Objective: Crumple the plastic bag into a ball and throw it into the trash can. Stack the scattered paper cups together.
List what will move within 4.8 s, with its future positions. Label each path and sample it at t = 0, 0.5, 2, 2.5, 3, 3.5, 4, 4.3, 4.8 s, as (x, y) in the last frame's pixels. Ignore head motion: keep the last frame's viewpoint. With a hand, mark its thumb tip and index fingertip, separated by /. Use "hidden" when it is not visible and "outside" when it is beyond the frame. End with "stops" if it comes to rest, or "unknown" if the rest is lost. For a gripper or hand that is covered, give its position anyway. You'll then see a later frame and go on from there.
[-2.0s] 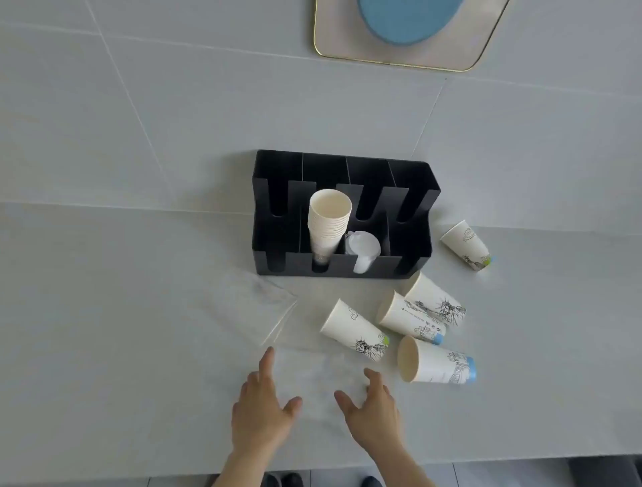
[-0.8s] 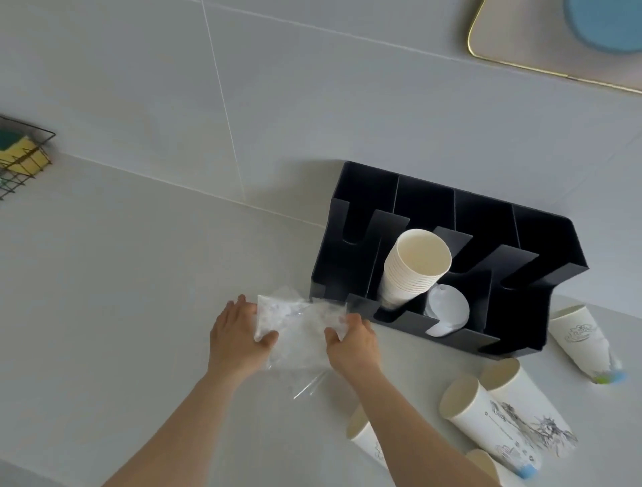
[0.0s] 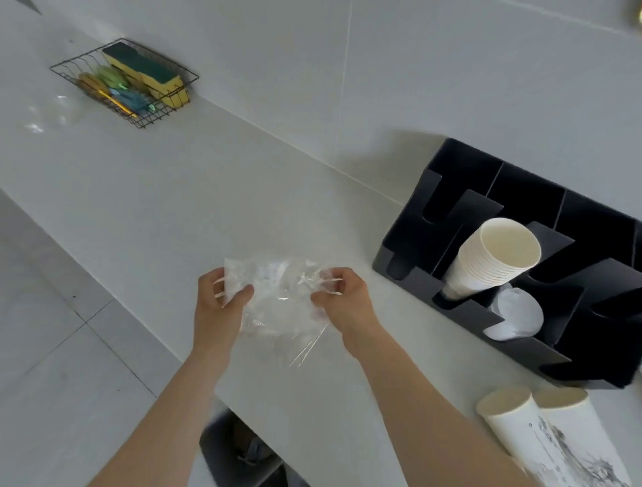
clear plastic bag: (279, 299) (138, 448) hidden hidden hidden hidden hidden hidden hidden
clear plastic bag: (289, 321) (165, 467) hidden hidden hidden hidden hidden hidden hidden
white printed paper cup: (410, 410) (410, 410) (410, 410) (410, 410) (410, 410) (428, 424) (418, 419) (420, 402) (433, 411)
white printed paper cup: outside outside outside outside outside outside outside (492, 477) (521, 397)
left hand: (250, 285)/(229, 269) (114, 463)/(85, 464) (207, 462)/(195, 442) (135, 470)/(122, 433) (282, 409)/(269, 349) (449, 427)/(403, 377) (437, 415)/(388, 372) (439, 425)/(421, 341) (442, 456)/(439, 362)
right hand: (316, 299)/(320, 278) (164, 424)/(166, 403) (214, 445)/(233, 411) (153, 475)/(175, 417) (318, 441)/(340, 385) outside outside outside/(526, 475) (495, 431)/(583, 411)

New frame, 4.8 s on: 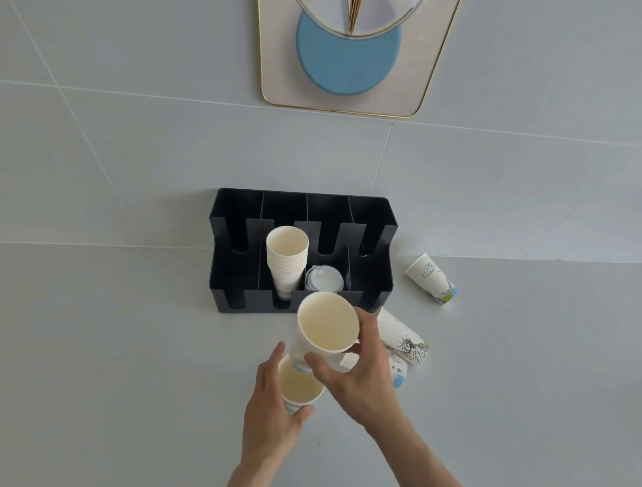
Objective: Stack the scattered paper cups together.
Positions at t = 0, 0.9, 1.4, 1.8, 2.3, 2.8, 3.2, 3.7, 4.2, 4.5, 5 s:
white printed paper cup: (299, 384) (295, 386) (306, 373) (307, 367) (307, 369) (308, 364) (313, 359) (315, 357) (316, 364) (319, 354) (355, 335)
white printed paper cup: (325, 331) (301, 370) (309, 360) (311, 355) (311, 361) hidden hidden hidden hidden hidden hidden
white printed paper cup: (389, 367) (389, 367) (354, 366) (362, 318) (320, 322) (313, 346) (317, 344) (319, 344) hidden hidden hidden
white printed paper cup: (402, 336) (402, 336) (402, 336) (402, 336) (402, 336) (402, 336) (391, 338) (365, 290) (323, 343) (324, 338) (365, 318)
left hand: (316, 409)/(281, 346) (318, 400)/(290, 342) (325, 387)/(296, 337) (327, 382)/(299, 333) (330, 375)/(297, 332) (336, 374)/(298, 318) (337, 372)/(306, 320) (339, 370)/(307, 318) (344, 376)/(299, 315) (345, 365)/(310, 314) (382, 350)/(351, 300)
right hand: (308, 361)/(340, 316) (307, 379)/(325, 343) (352, 385)/(349, 341) (348, 333)/(383, 286) (310, 350)/(335, 288) (316, 362)/(324, 322) (380, 356)/(401, 313) (355, 318)/(376, 283) (321, 363)/(337, 317) (342, 339)/(352, 313) (433, 294)/(443, 280)

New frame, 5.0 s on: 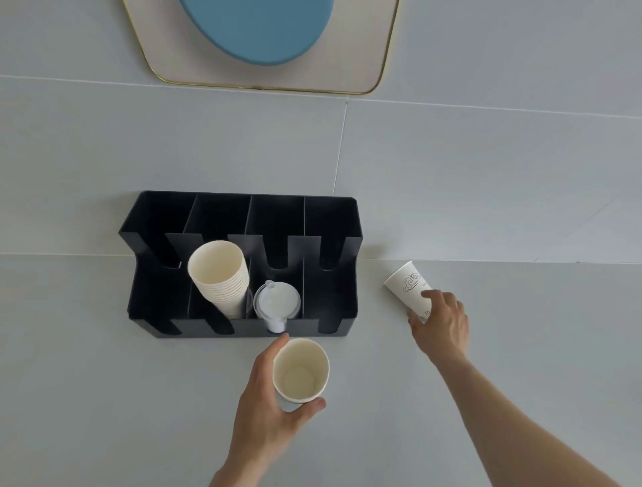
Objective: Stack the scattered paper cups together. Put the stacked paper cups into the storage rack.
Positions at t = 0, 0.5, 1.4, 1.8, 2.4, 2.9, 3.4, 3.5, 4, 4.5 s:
white printed paper cup: (300, 380) (306, 379) (257, 415) (268, 417) (249, 385) (192, 260) (194, 261) (199, 263) hidden hidden
white printed paper cup: (301, 371) (315, 368) hidden hidden hidden hidden hidden hidden hidden hidden
white printed paper cup: (411, 290) (415, 304) (256, 406) (260, 404) (237, 356) (176, 204) (182, 219) (187, 224) (196, 254) (197, 252)
left hand: (325, 409)/(289, 341) (331, 403)/(294, 336) (290, 439)/(246, 352) (248, 399)/(247, 373) (222, 343)/(221, 333) (146, 174)/(150, 180) (164, 206)/(163, 208) (171, 216)/(169, 216) (184, 247)/(179, 245) (180, 240)/(174, 235)
right hand: (411, 318)/(425, 299) (402, 321)/(439, 303) (266, 434)/(299, 358) (294, 398)/(292, 375) (281, 338)/(274, 324) (219, 178)/(224, 172) (224, 211)/(227, 204) (232, 217)/(231, 212) (238, 247)/(237, 238) (235, 242)/(252, 235)

